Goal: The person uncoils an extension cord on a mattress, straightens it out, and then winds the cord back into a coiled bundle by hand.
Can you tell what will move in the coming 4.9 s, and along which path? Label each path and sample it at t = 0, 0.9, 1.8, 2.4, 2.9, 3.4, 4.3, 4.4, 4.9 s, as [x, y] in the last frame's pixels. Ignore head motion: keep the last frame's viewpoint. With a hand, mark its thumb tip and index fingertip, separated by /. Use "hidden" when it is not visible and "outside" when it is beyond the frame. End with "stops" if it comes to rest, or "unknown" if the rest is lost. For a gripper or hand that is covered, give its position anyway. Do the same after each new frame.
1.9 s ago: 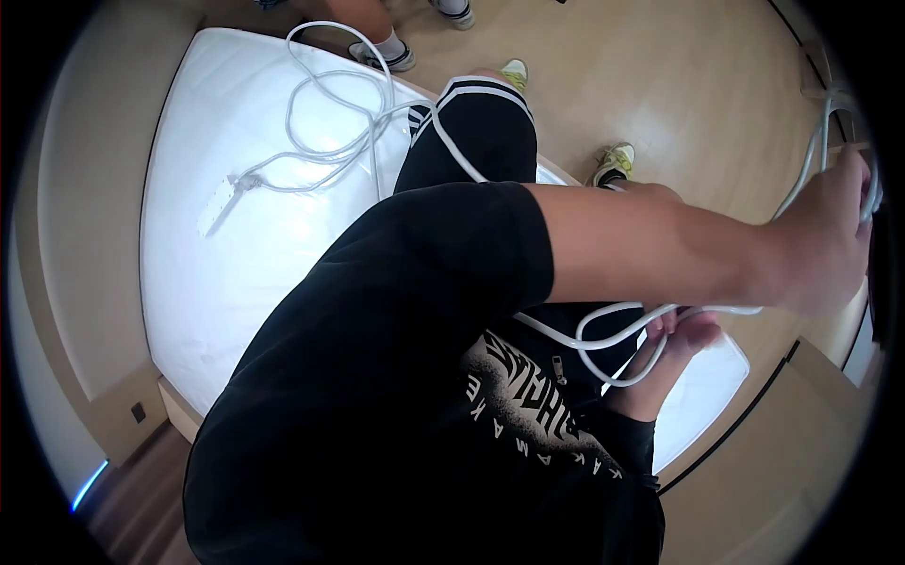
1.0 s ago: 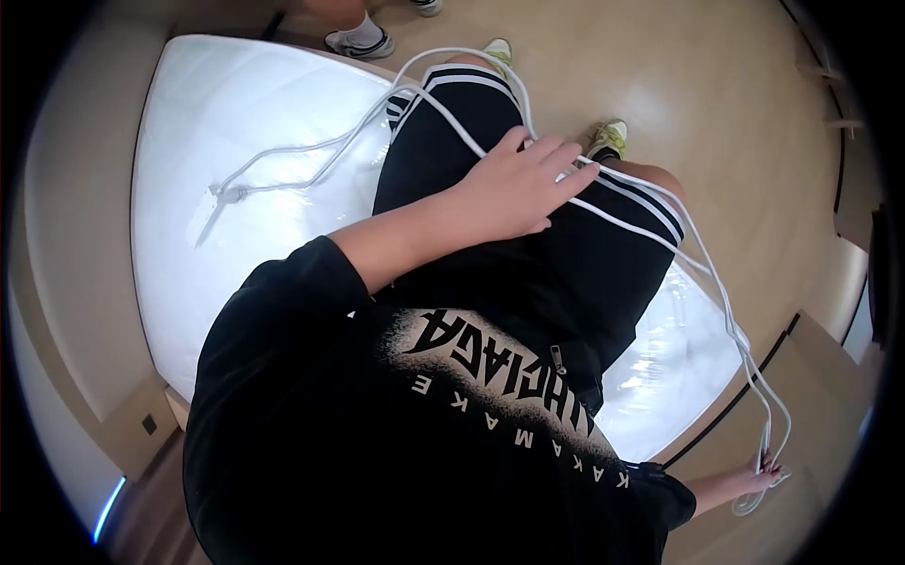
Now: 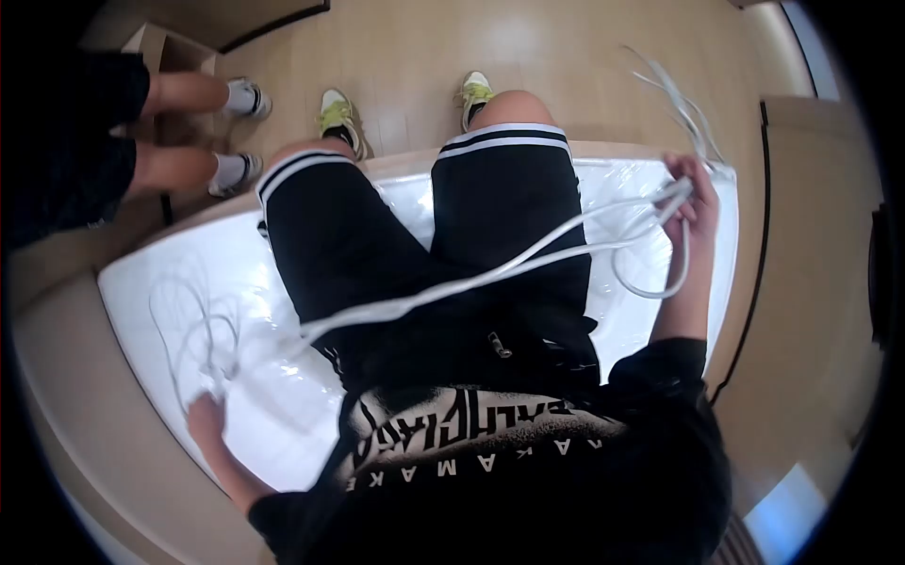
white extension cord: [467, 287] [398, 137] [558, 268] [499, 231] [487, 247] [483, 249] [516, 238] [530, 229] [552, 214]
left hand: [223, 397]/[211, 399] [410, 222]/[406, 239] [523, 185]/[523, 181] [503, 157]/[507, 172] [487, 146]/[489, 141] [481, 151]/[484, 127] [531, 198]/[532, 167] [540, 205]/[536, 160] [544, 236]/[529, 155]
right hand: [699, 163]/[688, 166] [624, 137]/[600, 146] [595, 333]/[560, 340] [560, 133]/[531, 138] [541, 138]/[511, 142] [530, 135]/[503, 144] [531, 135]/[517, 137] [555, 127]/[541, 134] [618, 127]/[613, 154]

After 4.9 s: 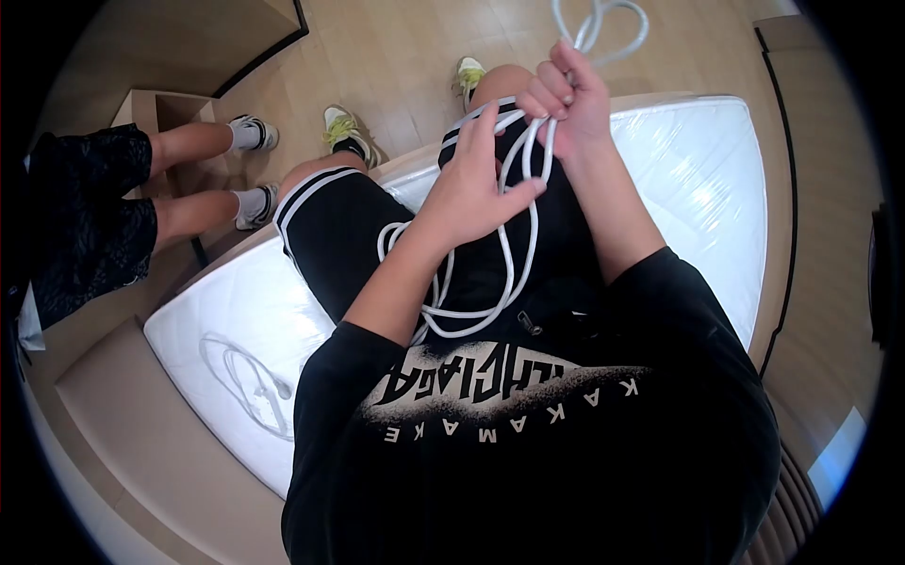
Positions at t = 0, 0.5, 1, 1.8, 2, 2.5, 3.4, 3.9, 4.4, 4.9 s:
white extension cord: [527, 155] [528, 125] [497, 182] [514, 141] [546, 128] [535, 144] [490, 183] [531, 161] [526, 161] [504, 199]
left hand: [530, 184]/[488, 104] [520, 166]/[481, 99] [441, 112]/[436, 86] [491, 212]/[469, 157] [493, 266]/[490, 198] [416, 240]/[405, 219] [466, 157]/[434, 136] [420, 148]/[424, 127] [403, 139]/[392, 115] [375, 156]/[362, 148]
right hand: [565, 42]/[567, 70] [570, 34]/[568, 71] [461, 116]/[465, 125] [566, 33]/[548, 44] [613, 27]/[596, 35] [652, 27]/[645, 41] [459, 155]/[435, 136] [534, 151]/[447, 109] [508, 129]/[469, 119] [504, 106]/[498, 98]

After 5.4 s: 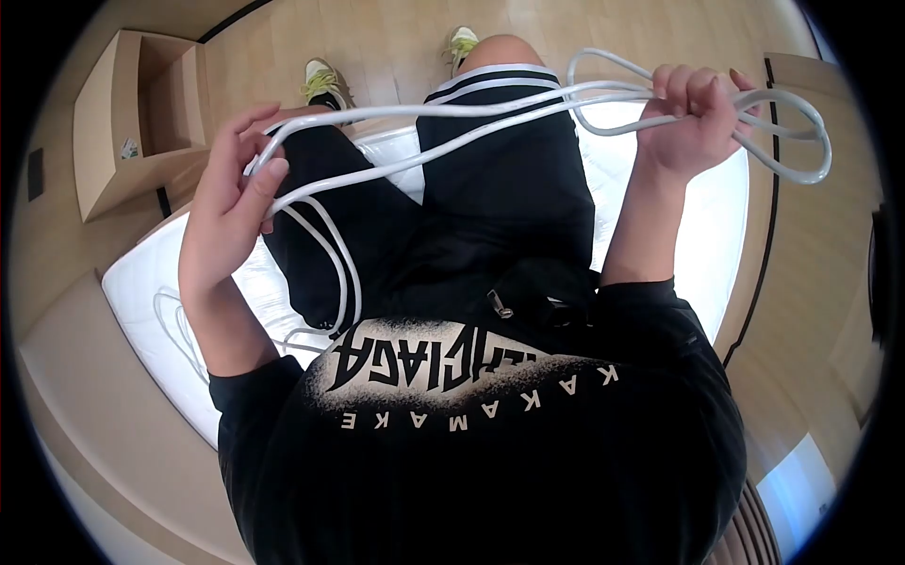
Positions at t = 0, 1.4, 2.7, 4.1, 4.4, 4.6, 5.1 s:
white extension cord: [580, 99] [463, 170] [467, 173] [477, 154] [477, 159] [460, 158] [495, 145]
left hand: [276, 149]/[284, 132] [409, 75]/[391, 53] [423, 115]/[383, 101] [382, 41]/[396, 52] [411, 43]/[412, 54] [442, 65]/[436, 77] [355, 56]/[400, 82]
right hand: [714, 81]/[728, 70] [429, 180]/[421, 86] [444, 151]/[436, 146] [457, 109]/[454, 76] [453, 126]/[441, 104] [442, 128]/[438, 113] [471, 106]/[477, 108]

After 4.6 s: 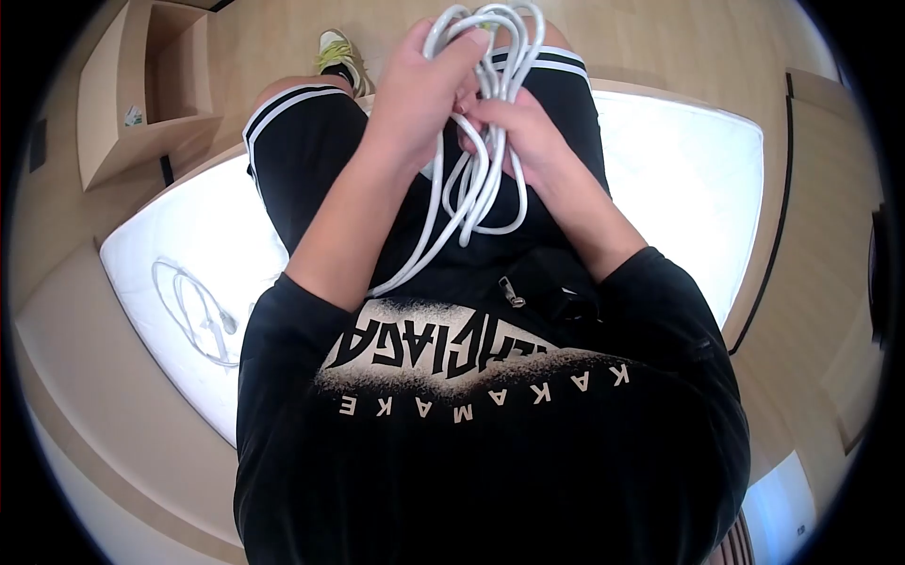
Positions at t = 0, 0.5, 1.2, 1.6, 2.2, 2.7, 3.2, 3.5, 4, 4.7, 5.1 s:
white extension cord: [491, 134] [528, 125] [538, 124] [550, 116] [542, 101] [542, 111] [522, 113] [521, 119] [482, 120] [558, 101] [630, 92]
left hand: [483, 39]/[475, 51] [388, 22]/[434, 52] [408, 62]/[455, 88] [457, 112]/[475, 152] [473, 88]/[465, 89] [511, 73]/[492, 80] [506, 71]/[488, 88] [516, 91]/[493, 101] [447, 27]/[447, 32] [472, 166]/[460, 121] [380, 205]/[382, 178]
right hand: [474, 103]/[469, 88] [507, 84]/[513, 86] [526, 77]/[530, 73] [567, 52]/[564, 58] [517, 92]/[527, 68] [535, 77]/[522, 68] [507, 105]/[484, 62] [502, 116]/[483, 75] [450, 148]/[427, 101] [579, 35]/[561, 44] [692, 28]/[684, 19]

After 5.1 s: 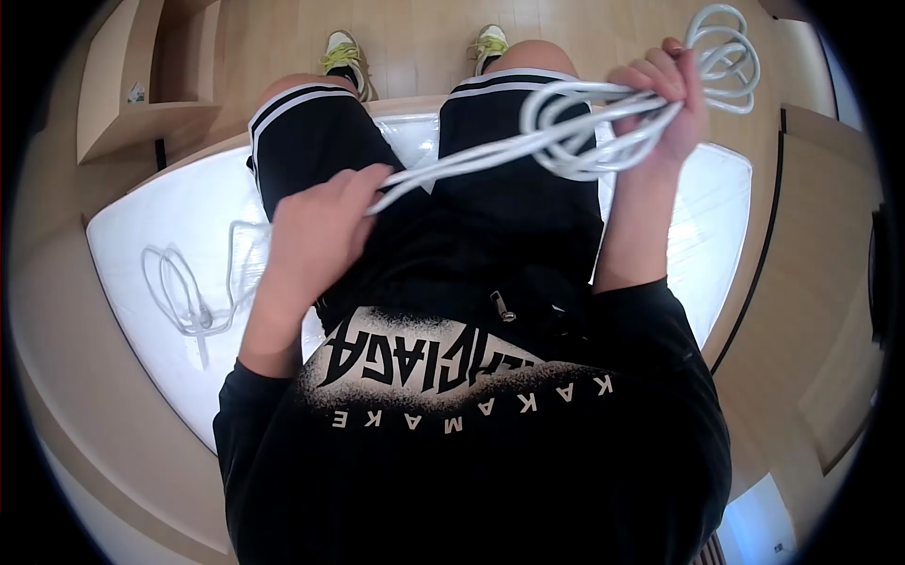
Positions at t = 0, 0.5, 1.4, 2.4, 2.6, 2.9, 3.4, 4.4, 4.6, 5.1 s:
white extension cord: [622, 113] [471, 146] [511, 137] [518, 119] [523, 108] [519, 107] [509, 116] [543, 96] stops
left hand: [371, 205]/[376, 179] [410, 163]/[412, 151] [326, 118]/[322, 100] [436, 109]/[439, 73] [481, 129]/[467, 96] [498, 127]/[475, 92] [469, 59]/[487, 63] [520, 107]/[507, 64] [523, 120]/[518, 73] [528, 159]/[527, 103]
right hand: [689, 57]/[682, 48] [431, 106]/[427, 127] [493, 161]/[448, 114] [516, 87]/[516, 77] [506, 94]/[508, 74] [502, 86]/[501, 63] [482, 113]/[478, 90] [529, 75]/[514, 60] [534, 77]/[507, 52] [519, 81]/[501, 76]

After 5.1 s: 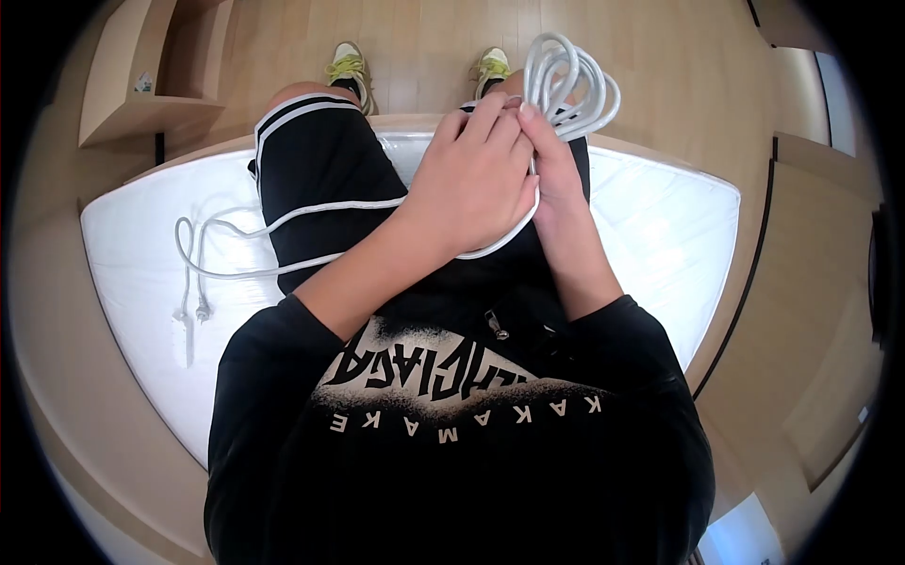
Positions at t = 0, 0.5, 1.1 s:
white extension cord: [544, 127] [541, 143] [605, 172]
left hand: [528, 181]/[531, 128] [501, 194]/[484, 130] [313, 240]/[301, 228]
right hand: [525, 107]/[507, 101] [543, 106]/[545, 93] [665, 120]/[658, 100]

